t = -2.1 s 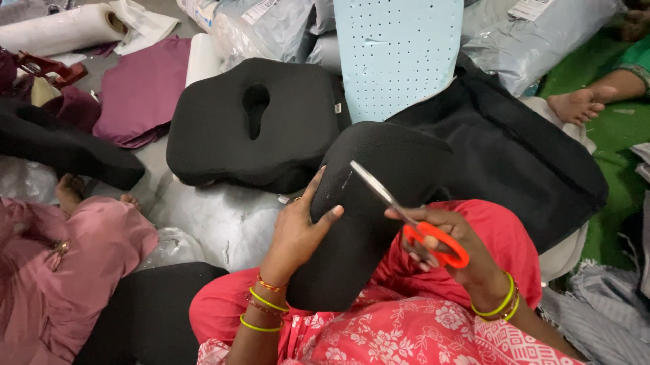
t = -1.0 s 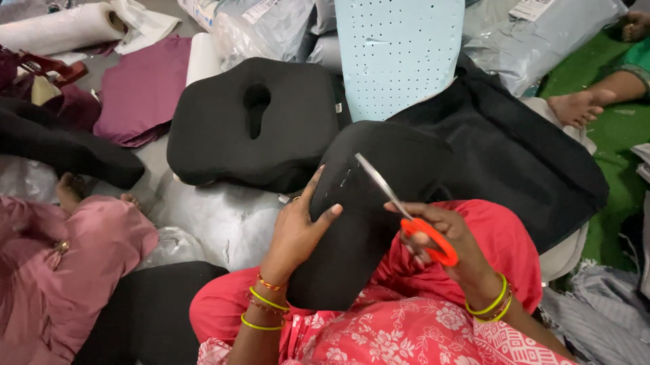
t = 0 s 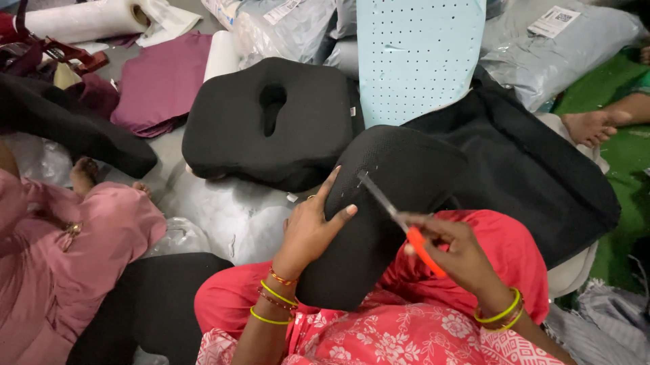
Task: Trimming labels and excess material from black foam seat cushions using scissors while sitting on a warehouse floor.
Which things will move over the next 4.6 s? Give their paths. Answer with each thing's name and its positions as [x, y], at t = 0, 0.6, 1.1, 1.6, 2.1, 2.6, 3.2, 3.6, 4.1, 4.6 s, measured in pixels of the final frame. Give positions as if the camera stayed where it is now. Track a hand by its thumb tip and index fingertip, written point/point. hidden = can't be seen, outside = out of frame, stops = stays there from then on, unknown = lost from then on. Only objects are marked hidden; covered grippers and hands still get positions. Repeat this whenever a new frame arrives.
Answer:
orange-handled scissors: [405, 227] [412, 211] [406, 216] [410, 216] [409, 217] [408, 218] stops
right hand: [414, 242]/[405, 215] [415, 237]/[413, 204] [414, 240]/[409, 206] [417, 238]/[411, 204] [418, 241]/[411, 206] stops

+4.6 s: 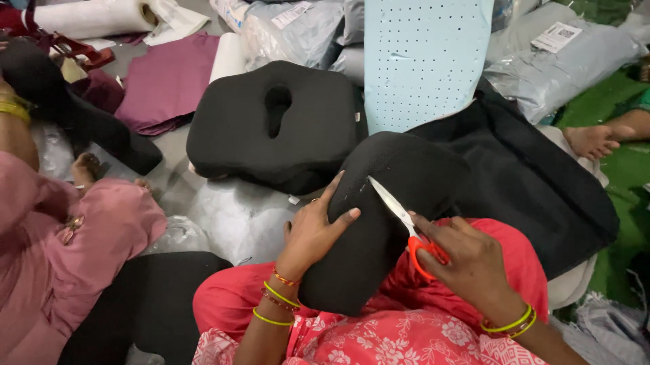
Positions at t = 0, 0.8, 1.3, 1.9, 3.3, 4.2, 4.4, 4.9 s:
orange-handled scissors: [409, 225] [407, 232] [407, 234] [408, 237] [410, 235] [367, 132] [350, 145] [348, 151]
black foam cushion with loose threads: [379, 220] [377, 222] [379, 220] [378, 221] [377, 221] [372, 233] [365, 239] [366, 241]
left hand: [358, 214]/[340, 171] [354, 213]/[339, 171] [356, 213]/[339, 171] [356, 213]/[339, 170] [356, 215]/[338, 172] [351, 226]/[334, 188] [345, 228]/[327, 193] [350, 199]/[346, 191]
right hand: [420, 251]/[414, 213] [420, 256]/[411, 220] [420, 259]/[412, 221] [422, 263]/[413, 223] [423, 256]/[417, 223] [381, 144]/[374, 125] [364, 159]/[357, 145] [357, 164]/[356, 148]

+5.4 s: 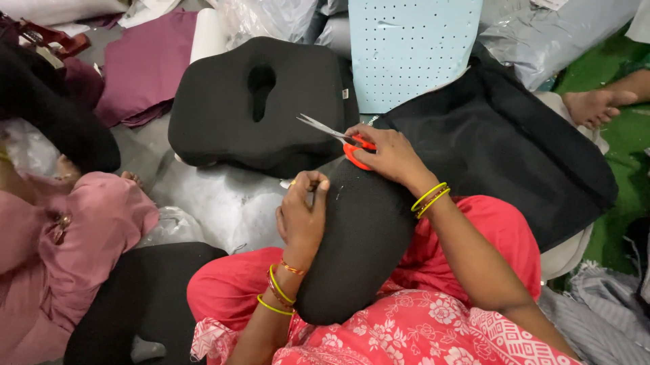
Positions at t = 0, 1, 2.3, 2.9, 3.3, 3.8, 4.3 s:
left hand: [325, 182]/[321, 183] [332, 190]/[325, 185] [343, 193]/[338, 189] [342, 193]/[338, 189] [331, 187]/[328, 187] [346, 191]/[339, 189] [334, 190]/[332, 193]

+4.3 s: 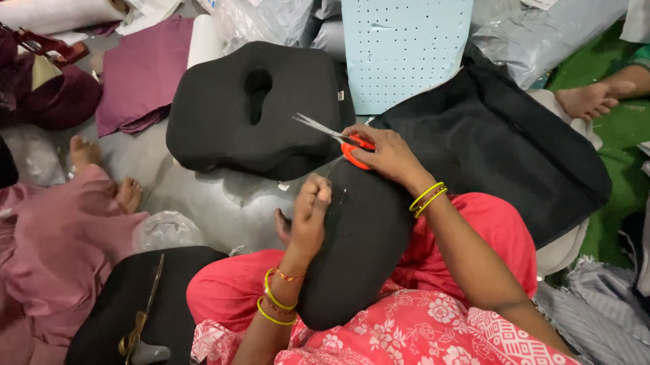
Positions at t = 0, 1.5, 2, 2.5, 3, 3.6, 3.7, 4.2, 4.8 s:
left hand: [329, 192]/[328, 194] [335, 190]/[332, 190] [341, 195]/[335, 195] [329, 189]/[328, 189] [345, 194]/[339, 191] [316, 186]/[318, 189] [322, 187]/[325, 188] [344, 195]/[340, 195] [303, 195]/[304, 195]

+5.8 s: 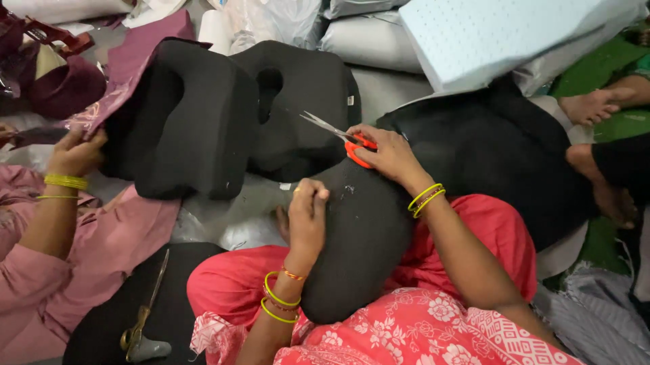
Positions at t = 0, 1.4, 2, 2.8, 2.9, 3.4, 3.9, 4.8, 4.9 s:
orange-handled scissors: [341, 134] [389, 167] [381, 225] [396, 195] [405, 171] [353, 127] [349, 128] stops
left hand: [326, 191]/[323, 194] [336, 198]/[333, 165] [334, 203]/[330, 169] [332, 203]/[328, 172] [333, 204]/[328, 173] [330, 200]/[332, 186] stops
right hand: [355, 151]/[352, 133] [395, 184]/[393, 158] [399, 237]/[389, 212] [411, 215]/[405, 190] [414, 195]/[409, 171] [367, 145]/[364, 123] [362, 147]/[361, 123] stops

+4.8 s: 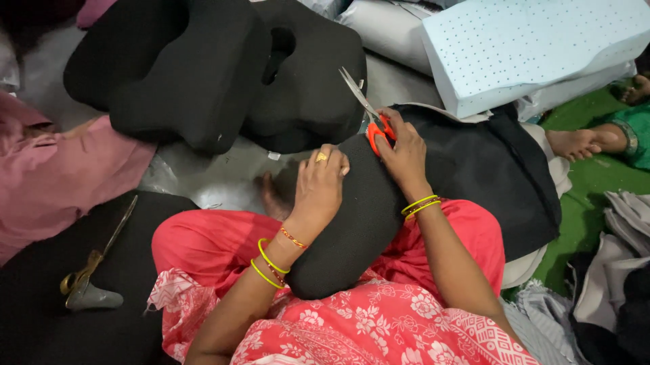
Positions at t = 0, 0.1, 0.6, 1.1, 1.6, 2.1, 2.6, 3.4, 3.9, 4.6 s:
left hand: [341, 171]/[342, 165] [339, 173]/[341, 164] [332, 167]/[336, 159] [332, 176]/[337, 168] [331, 178]/[338, 167] [332, 178]/[343, 168] [338, 167]/[342, 161] [340, 167]/[338, 158] [320, 158]/[316, 151] [343, 162]/[345, 159]

